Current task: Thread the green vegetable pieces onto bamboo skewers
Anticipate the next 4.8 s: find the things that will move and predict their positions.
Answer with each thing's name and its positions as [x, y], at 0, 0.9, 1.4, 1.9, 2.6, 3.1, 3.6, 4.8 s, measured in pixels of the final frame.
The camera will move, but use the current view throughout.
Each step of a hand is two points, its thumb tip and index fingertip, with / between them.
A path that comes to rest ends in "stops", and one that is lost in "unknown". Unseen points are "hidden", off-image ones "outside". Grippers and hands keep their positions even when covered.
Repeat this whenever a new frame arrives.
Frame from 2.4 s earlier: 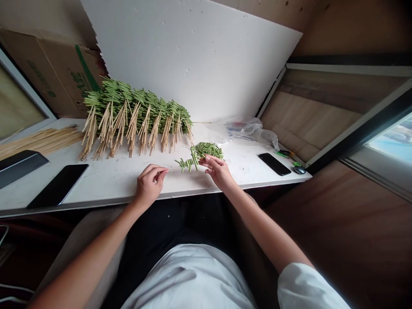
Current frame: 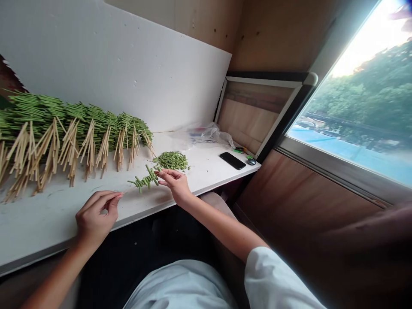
bamboo skewer with green vegetable pieces: [140, 184] [138, 179] [137, 178] [136, 176] [136, 176] [136, 176] [136, 176] [140, 180]
green vegetable piece: hidden hidden hidden hidden hidden hidden [166, 151] [160, 172]
left hand: [120, 197]/[122, 195] [117, 192]/[118, 192] stops
right hand: [160, 173]/[160, 172] [202, 145]/[196, 145] [184, 149]/[185, 156] [180, 154]/[183, 157] [175, 152]/[174, 152] [168, 152]/[168, 151] [166, 152]/[166, 151] [161, 168]/[162, 169]

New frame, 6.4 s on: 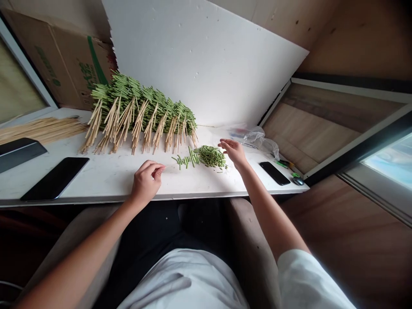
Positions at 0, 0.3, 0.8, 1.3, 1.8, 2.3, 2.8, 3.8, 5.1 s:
bamboo skewer with green vegetable pieces: [182, 160] [181, 162] [175, 157] [177, 156] [178, 158] [179, 158] [180, 158] [190, 168] [189, 170]
green vegetable piece: hidden hidden hidden hidden hidden hidden [211, 146] [209, 168] [207, 169]
left hand: [162, 167]/[165, 168] [161, 168]/[164, 169] [157, 166]/[159, 167] [158, 166]/[161, 168] [160, 166]/[162, 168] [161, 166]/[162, 168] [161, 167]/[163, 169] [170, 172]/[171, 173] [169, 173]/[170, 174]
right hand: [221, 142]/[219, 140] [213, 147]/[211, 148] [205, 146]/[204, 147] unknown

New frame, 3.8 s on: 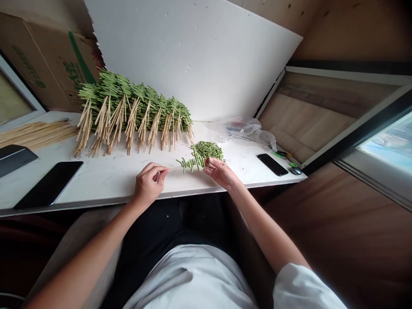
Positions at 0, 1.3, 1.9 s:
right hand: [210, 159]/[208, 159] [205, 162]/[205, 163] [203, 165]/[204, 166]

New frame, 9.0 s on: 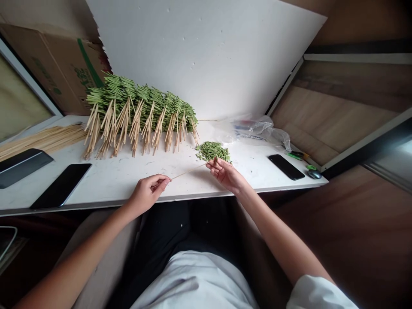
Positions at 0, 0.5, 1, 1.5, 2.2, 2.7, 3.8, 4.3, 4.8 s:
thin bamboo skewer: [187, 173] [187, 174] [186, 175] [188, 175] [187, 177] [186, 176] [188, 182] [185, 171] [184, 168]
short green vegetable piece: [211, 163] [210, 165] [209, 167] [209, 168] [207, 171] [207, 169] [197, 180] [190, 170] [186, 165]
left hand: [168, 182]/[169, 183] [170, 183]/[170, 184] [170, 183]/[171, 184] [170, 183]/[172, 184] [170, 184]/[172, 185] [167, 185]/[169, 184] [172, 188]/[176, 190] [168, 182]/[169, 182] [167, 179]/[166, 178]
right hand: [217, 160]/[214, 160] [215, 163]/[213, 167] [214, 165]/[213, 165] [213, 166]/[214, 167] [211, 167]/[210, 170] [212, 167]/[211, 168] [198, 183]/[197, 180] [219, 160]/[217, 156] [228, 150]/[223, 148]

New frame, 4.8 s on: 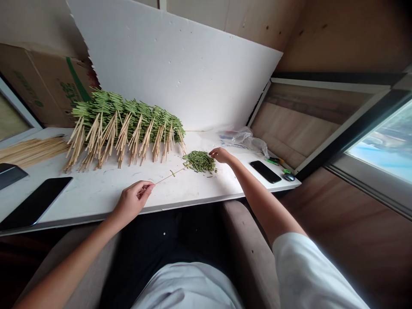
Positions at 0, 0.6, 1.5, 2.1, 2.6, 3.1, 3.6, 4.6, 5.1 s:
thin bamboo skewer: [170, 176] [170, 177] [179, 178] stops
short green vegetable piece: [173, 173] [173, 174] [182, 174] stops
green vegetable piece: hidden [212, 154] [199, 168] [199, 168] [198, 169] [200, 169] [199, 170] [196, 171] [190, 173]
left hand: [153, 188]/[152, 187] [153, 188]/[153, 188] [163, 187]/[163, 189] [163, 188]/[163, 190] [162, 188]/[163, 189] [162, 189]/[163, 189] stops
right hand: [213, 158]/[209, 156] [212, 155]/[213, 153] [205, 164]/[203, 164] [204, 166]/[203, 164] [203, 166]/[202, 165] [202, 168]/[204, 165] [202, 168]/[202, 166] [200, 167]/[199, 168] [195, 171]/[194, 172]

